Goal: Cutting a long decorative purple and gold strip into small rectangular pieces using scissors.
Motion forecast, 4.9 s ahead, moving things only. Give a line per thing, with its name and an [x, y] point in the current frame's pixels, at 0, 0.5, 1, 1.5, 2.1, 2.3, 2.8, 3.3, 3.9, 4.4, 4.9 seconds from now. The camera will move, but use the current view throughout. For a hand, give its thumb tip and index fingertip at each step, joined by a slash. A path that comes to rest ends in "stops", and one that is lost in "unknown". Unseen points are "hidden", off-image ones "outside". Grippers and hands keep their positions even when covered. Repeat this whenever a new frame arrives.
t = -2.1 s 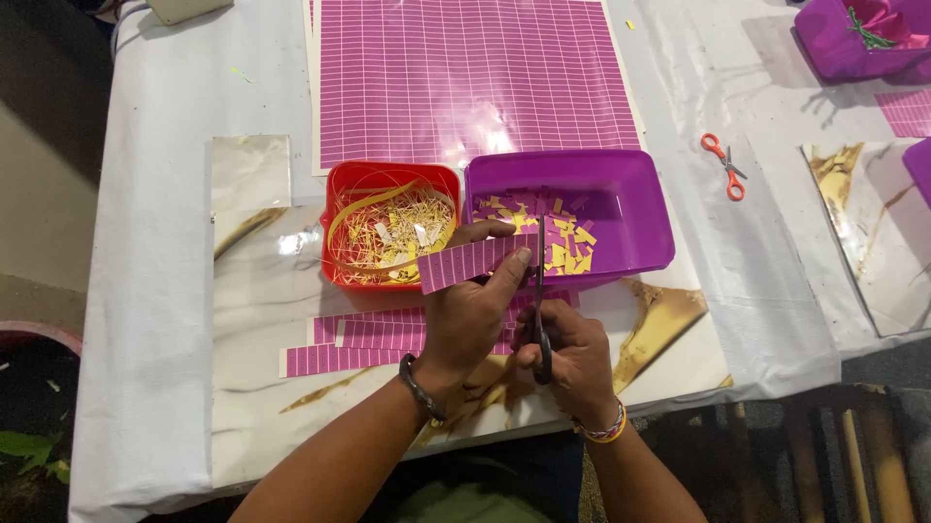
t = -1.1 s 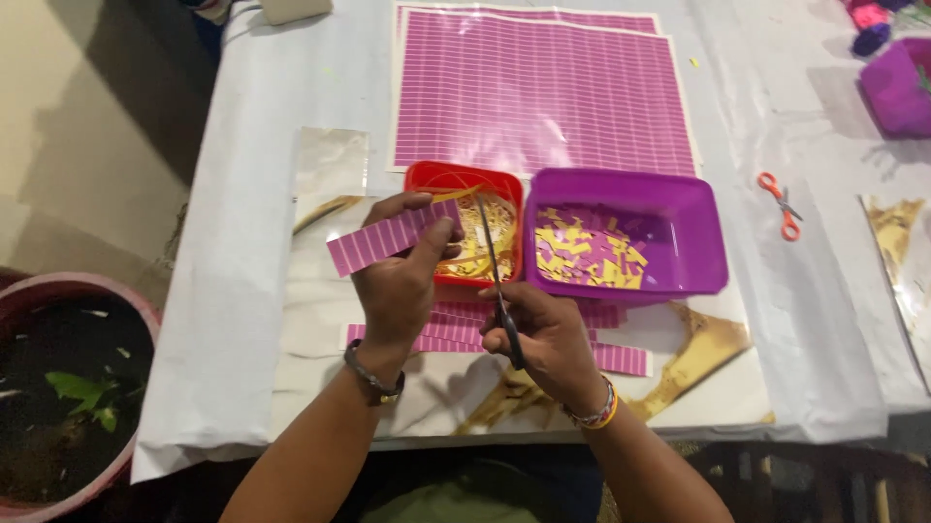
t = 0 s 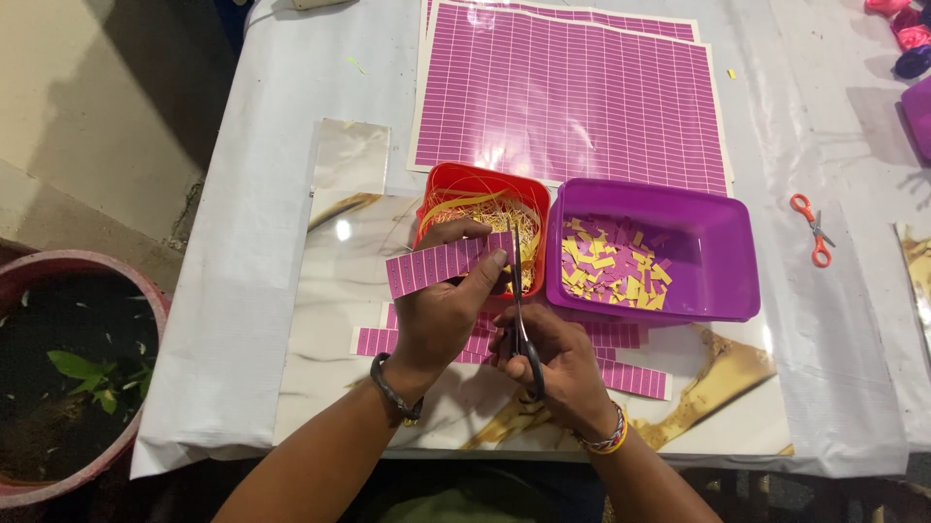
purple paper strip with pale lines: [448, 261] [450, 265] [450, 266] [450, 268] [449, 268] [449, 268] [448, 268] [448, 268] [434, 258] [515, 275] [580, 259]
large black-handled scissors: [519, 309] [518, 310] [520, 312] [519, 312] [519, 313] [519, 313] [519, 312] [519, 312] [529, 308] [633, 333] [629, 333]
left hand: [501, 254]/[487, 234] [502, 255]/[488, 237] [499, 256]/[485, 235] [501, 258]/[487, 237] [498, 259]/[489, 240] [499, 261]/[488, 241] [499, 260]/[490, 240] [500, 259]/[488, 239] [487, 247]/[474, 228] [560, 281]/[561, 254] [613, 262]/[616, 245]
right hand: [496, 367]/[491, 326] [497, 369]/[492, 327] [498, 371]/[493, 329] [496, 376]/[491, 331] [505, 377]/[496, 340] [505, 376]/[498, 340] [504, 377]/[498, 342] [504, 378]/[499, 345] [505, 367]/[508, 331] [607, 395]/[596, 352] [597, 384]/[596, 351]

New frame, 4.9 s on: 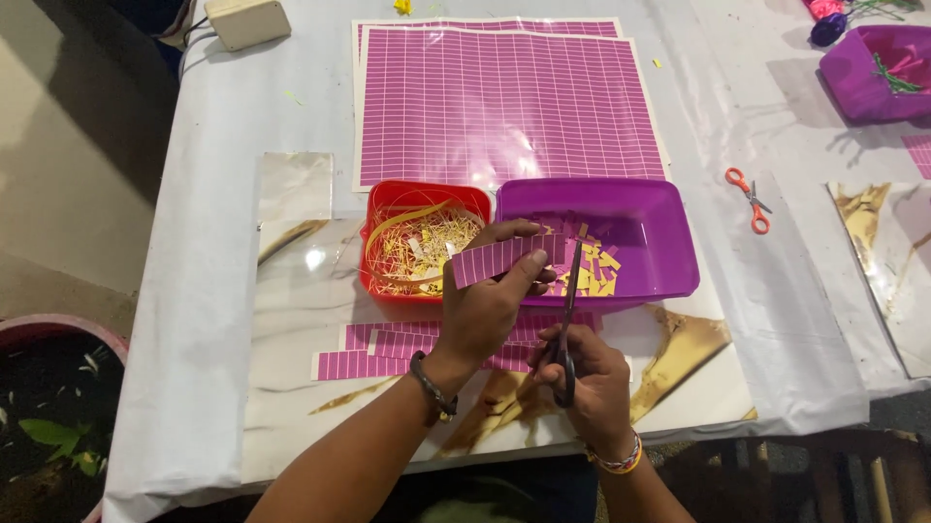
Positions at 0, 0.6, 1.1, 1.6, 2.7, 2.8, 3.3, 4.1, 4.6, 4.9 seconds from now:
purple paper strip with pale lines: [508, 256] [499, 262] [506, 268] [511, 275] stops
left hand: [537, 255]/[539, 238] [530, 264]/[530, 247] [537, 267]/[535, 250] [542, 272]/[538, 254] [546, 276]/[542, 261] [549, 282]/[543, 266] [550, 280]/[543, 263] stops
right hand: [541, 373]/[542, 342] [536, 369]/[537, 340] [540, 378]/[530, 342] [538, 378]/[529, 343] [539, 382]/[532, 355] [538, 381]/[532, 352] [536, 383]/[533, 352] [533, 382]/[534, 353] [536, 386]/[534, 356] [531, 380]/[537, 362]

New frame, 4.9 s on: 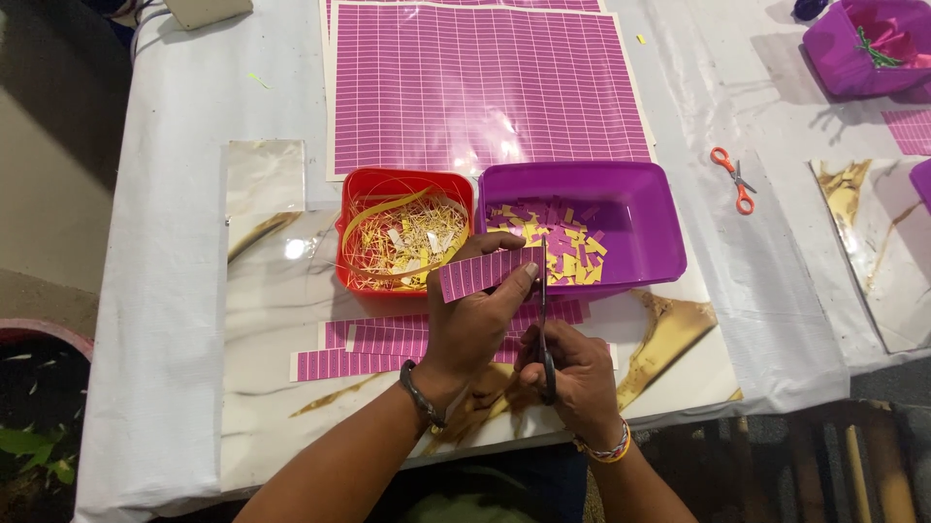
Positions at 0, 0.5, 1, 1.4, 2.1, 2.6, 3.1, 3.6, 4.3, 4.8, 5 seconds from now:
purple paper strip with pale lines: [492, 270] [400, 249] [343, 262] [347, 269] [369, 284] [374, 289] stops
large black-handled scissors: [543, 320] [525, 308] [484, 320] [453, 315] [450, 325] stops
left hand: [533, 266]/[524, 248] [458, 240]/[441, 209] [384, 249]/[369, 221] [388, 249]/[375, 223] [405, 268]/[399, 250] [410, 273]/[404, 254] stops
right hand: [518, 375]/[524, 355] [495, 357]/[512, 339] [452, 366]/[461, 323] [433, 374]/[435, 330] [436, 386]/[431, 345] [437, 385]/[432, 344] [440, 390]/[434, 350] [441, 393]/[437, 352] stops

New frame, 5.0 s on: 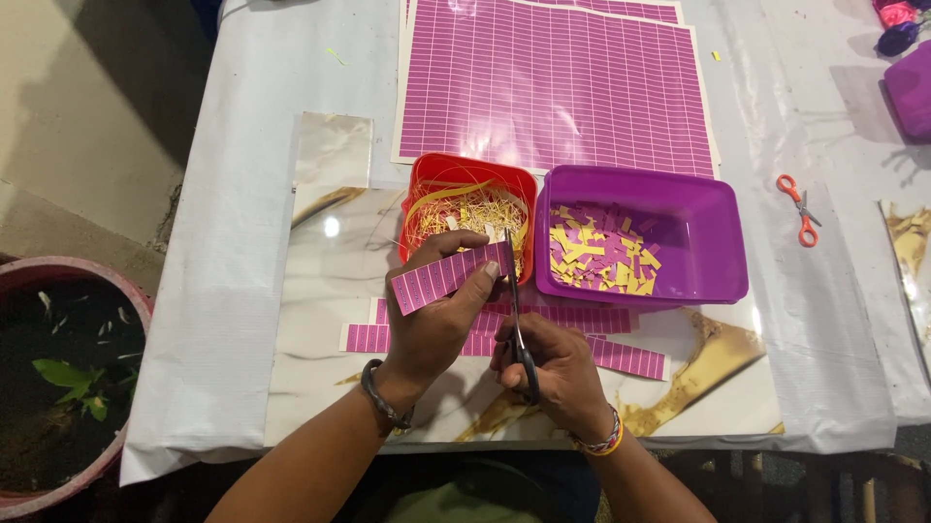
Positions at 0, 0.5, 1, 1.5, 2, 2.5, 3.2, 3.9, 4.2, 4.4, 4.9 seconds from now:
purple paper strip with pale lines: [449, 275] [451, 272] [458, 261] [578, 239] [569, 249] [578, 261] [574, 263] stops
large black-handled scissors: [515, 315] [522, 311] [609, 307] [630, 312] [610, 314] stops
left hand: [489, 265]/[484, 245] [488, 262]/[481, 242] [503, 257]/[488, 232] [617, 239]/[607, 213] [602, 244]/[593, 223] [609, 266]/[603, 244] [610, 265]/[605, 241] [611, 270]/[603, 243] [609, 279]/[611, 255] [600, 279]/[609, 261] [603, 277]/[612, 268]
right hand: [502, 381]/[498, 347] [505, 369]/[505, 340] [580, 368]/[574, 316] [604, 369]/[590, 315] [586, 365]/[578, 324] [586, 364]/[578, 323] [586, 366]/[578, 328] [584, 367]/[577, 330] stops

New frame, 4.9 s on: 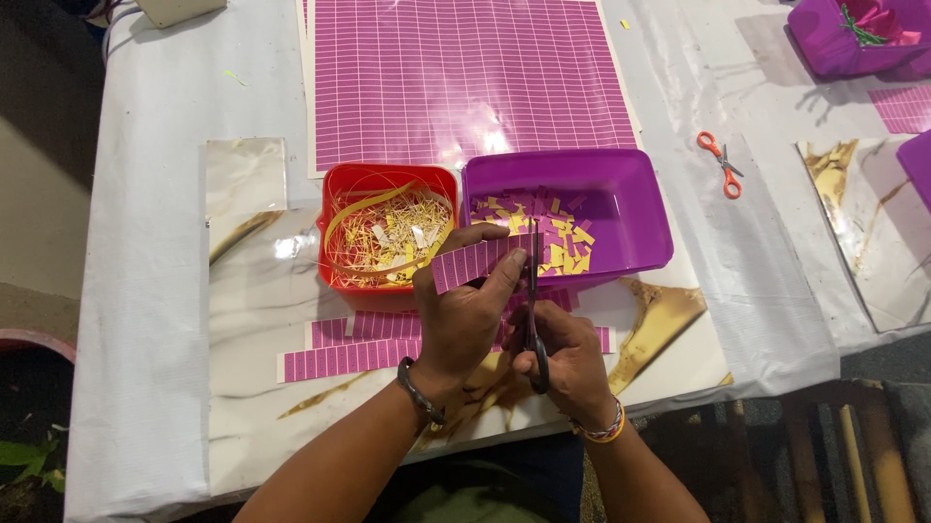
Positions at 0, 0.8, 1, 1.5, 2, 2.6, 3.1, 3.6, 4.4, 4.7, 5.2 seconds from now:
purple paper strip with pale lines: [486, 260] [484, 261] [484, 261] [484, 261] [441, 246] [359, 254] [364, 251] [365, 257] [362, 260] [366, 263] [375, 273]
large black-handled scissors: [532, 307] [532, 306] [532, 306] [532, 304] [537, 295] [513, 305] [505, 307] [462, 320] [459, 317] [448, 323] [446, 325]
left hand: [520, 265]/[524, 255] [520, 266]/[524, 255] [521, 264]/[525, 254] [521, 265]/[516, 252] [487, 239]/[469, 214] [400, 246]/[393, 223] [395, 242]/[389, 220] [397, 248]/[391, 229] [395, 252]/[386, 232] [396, 255]/[390, 232] [402, 264]/[393, 244]
right hand: [503, 364]/[503, 326] [503, 360]/[507, 331] [503, 362]/[506, 332] [501, 360]/[510, 330] [502, 349]/[514, 321] [489, 359]/[505, 332] [474, 367]/[490, 323] [441, 377]/[440, 333] [435, 368]/[436, 330] [427, 376]/[427, 338] [424, 379]/[424, 341]

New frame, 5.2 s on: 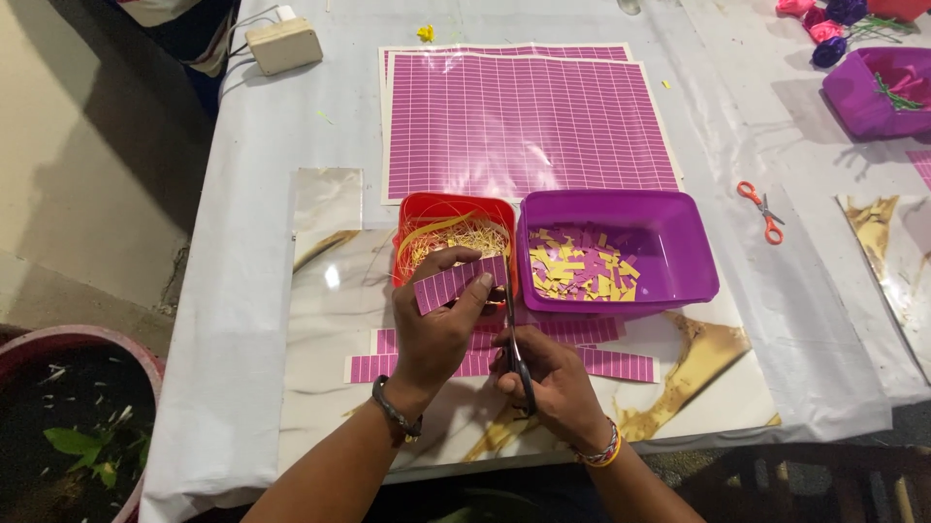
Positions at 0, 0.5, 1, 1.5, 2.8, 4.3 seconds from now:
right hand: [494, 382]/[490, 351] [497, 384]/[491, 349] [498, 382]/[494, 350] [498, 385]/[495, 354] [501, 389]/[497, 360] [516, 385]/[508, 353]

